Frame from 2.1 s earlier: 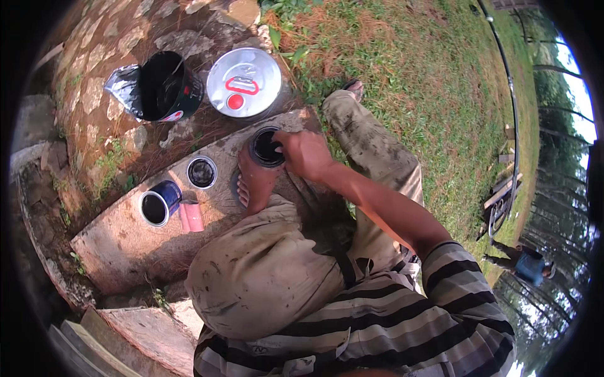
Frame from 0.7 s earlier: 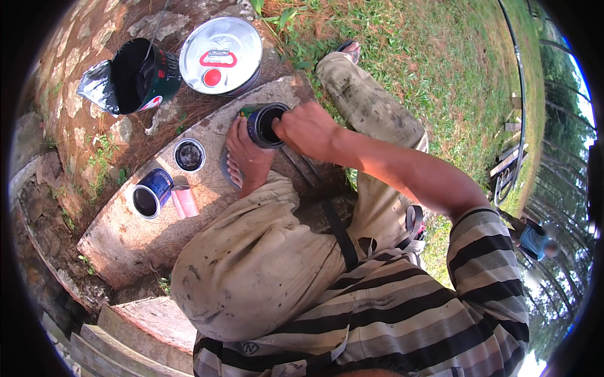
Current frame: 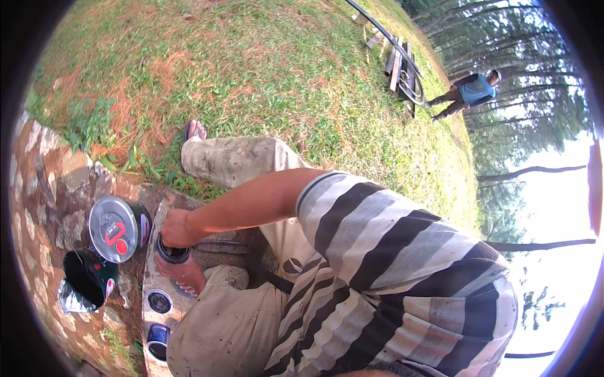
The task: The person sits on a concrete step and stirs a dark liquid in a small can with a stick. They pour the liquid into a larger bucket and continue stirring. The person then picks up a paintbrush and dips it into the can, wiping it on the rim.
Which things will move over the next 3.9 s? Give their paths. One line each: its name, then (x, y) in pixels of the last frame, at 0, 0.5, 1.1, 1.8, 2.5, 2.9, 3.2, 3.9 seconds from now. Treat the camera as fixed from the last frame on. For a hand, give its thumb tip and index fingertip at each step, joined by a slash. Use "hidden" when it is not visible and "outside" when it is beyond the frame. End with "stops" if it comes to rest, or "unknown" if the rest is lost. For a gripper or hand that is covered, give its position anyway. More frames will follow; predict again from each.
short stirring stick: hidden hidden (163, 261) (173, 257) (172, 253) (171, 251) (171, 248) hidden
right hand: (178, 242)/(178, 240) (182, 256)/(182, 254) (172, 254)/(171, 251) (174, 264)/(171, 260) (168, 265)/(171, 255) (170, 259)/(175, 253) (168, 254)/(171, 244) (182, 267)/(184, 263)

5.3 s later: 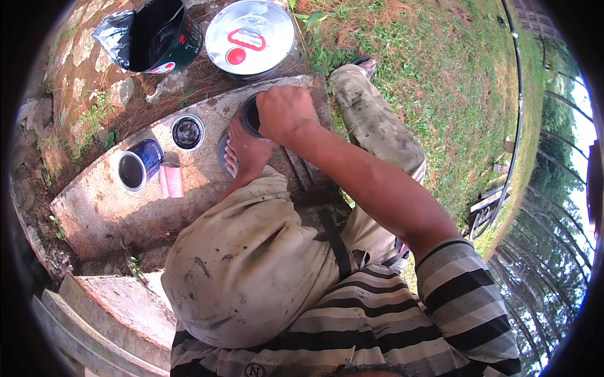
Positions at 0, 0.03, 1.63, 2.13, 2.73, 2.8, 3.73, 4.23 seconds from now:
small green paint can: (252, 115) (252, 114) (138, 220) stops
blue paint can: (139, 165) (139, 165) (139, 165) (139, 170) (141, 160) (143, 164) (134, 147) (158, 102)
left hand: (282, 128)/(249, 104) (281, 128)/(249, 105) (169, 204)/(166, 220) (163, 162)/(128, 183) (163, 153)/(132, 173) (163, 155)/(134, 175) (167, 144)/(119, 150) (191, 108)/(135, 104)
right hand: (269, 119)/(269, 111) (268, 119)/(268, 112) (400, 142)/(414, 126) (401, 143)/(414, 127) (400, 141)/(415, 126) (399, 140)/(415, 125) (211, 19)/(218, 3) outside

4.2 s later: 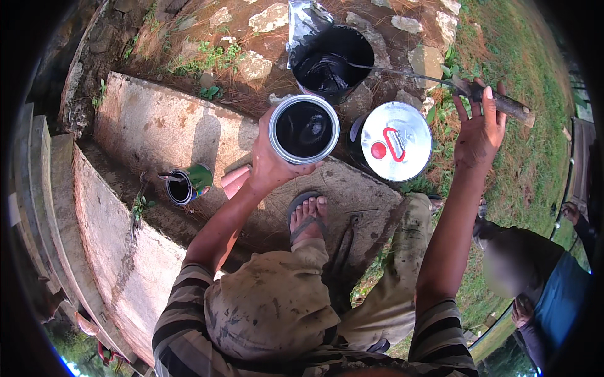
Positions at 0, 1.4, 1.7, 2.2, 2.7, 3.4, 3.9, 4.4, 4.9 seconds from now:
blue paint can: (304, 130) (258, 130) (255, 145) (260, 141) (270, 132) (266, 132) (266, 125) (264, 127) (269, 126)
open green bucket with peeled-back metal lid: (330, 62) (321, 75) (317, 96) stops
long paint roller with wooden handle: (434, 79) (434, 79) (434, 79) (402, 158) (409, 163) (409, 171) (417, 191) (409, 190) (420, 187)
left hand: (323, 161)/(281, 106) (285, 158)/(232, 112) (276, 172)/(228, 126) (279, 170)/(236, 117) (290, 143)/(263, 98) (287, 140)/(262, 99) (285, 151)/(262, 91) (283, 155)/(258, 93) (289, 156)/(261, 92)
right hand: (488, 90)/(495, 85) (328, 100)/(338, 100) (321, 124)/(348, 120) (422, 181)/(446, 154) (415, 186)/(444, 158) (427, 212)/(442, 176) (432, 256)/(443, 228) (410, 231)/(426, 222) (465, 288)/(489, 274)

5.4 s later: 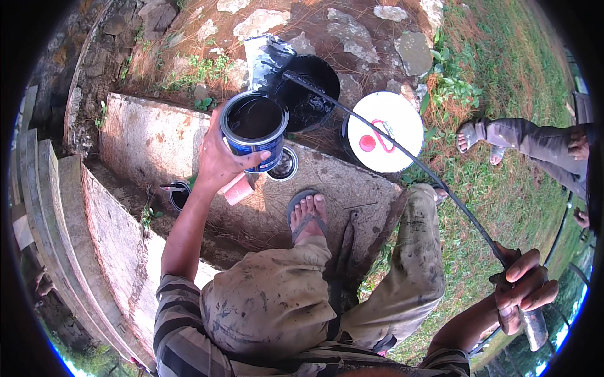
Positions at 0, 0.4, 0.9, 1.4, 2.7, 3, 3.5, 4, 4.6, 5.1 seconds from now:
blue paint can: (255, 130) (256, 129) (256, 129) (257, 130) (256, 136) (249, 135) (249, 138) (257, 150) (249, 162) (253, 169)
long paint roller with wooden handle: (420, 166) (425, 172) (425, 171) (422, 178) (412, 120) stops
left hand: (269, 153)/(238, 101) (269, 150)/(240, 100) (268, 148)/(241, 99) (267, 148)/(240, 101) (268, 169)/(235, 108) (266, 166)/(229, 107) (266, 172)/(227, 112) (272, 185)/(238, 118) (258, 192)/(225, 134) (257, 189)/(246, 135)
right hand: (500, 313)/(522, 302) (512, 342)/(526, 333) (534, 340)/(526, 344) (533, 342)/(522, 350) (445, 117)/(441, 95) (428, 143)/(433, 129) (299, 258)/(293, 242) (315, 155)/(321, 114) (305, 145)/(260, 114) (325, 96)/(239, 128)

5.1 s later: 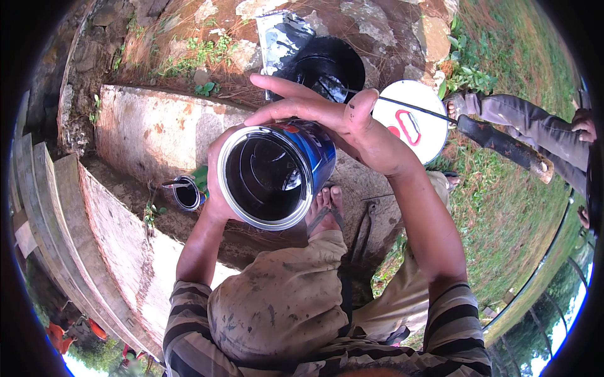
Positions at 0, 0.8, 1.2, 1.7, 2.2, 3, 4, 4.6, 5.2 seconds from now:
blue paint can: (276, 172) (341, 239) (510, 284) (528, 363) hidden hidden hidden (570, 276) (558, 252)
left hand: (276, 191)/(260, 128) (331, 272)/(327, 157) (456, 310)/(512, 196) outside/(537, 337) unknown
right hand: (384, 98)/(257, 124) (503, 232)/(375, 172) (533, 305)/(537, 253) outside/(530, 353) unknown

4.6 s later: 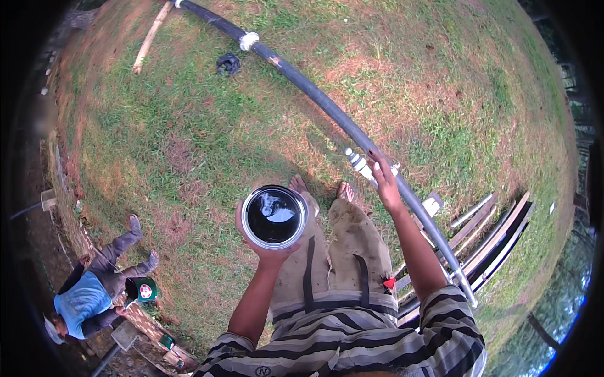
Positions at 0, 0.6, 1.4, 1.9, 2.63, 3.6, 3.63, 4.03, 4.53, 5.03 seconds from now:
blue paint can: (274, 218) (284, 175) (313, 132) (331, 126) (331, 129) (330, 138) (331, 138) (333, 136) (323, 126) (315, 139)
left hand: (306, 243)/(242, 204) (305, 199)/(290, 172) (324, 149)/(297, 120) (341, 142)/(318, 112) (334, 144)/(326, 113) (334, 153)/(324, 123) (334, 154)/(325, 123) (335, 153)/(326, 121) (331, 140)/(312, 114) (328, 153)/(302, 128)
right hand: (375, 166)/(373, 152) (332, 121)/(341, 109) (334, 135)/(334, 122) (344, 129)/(346, 117) (336, 116)/(337, 100) (337, 137)/(335, 123) (335, 137)/(333, 123) (339, 131)/(335, 120) (362, 142)/(371, 133) (373, 154)/(381, 152)

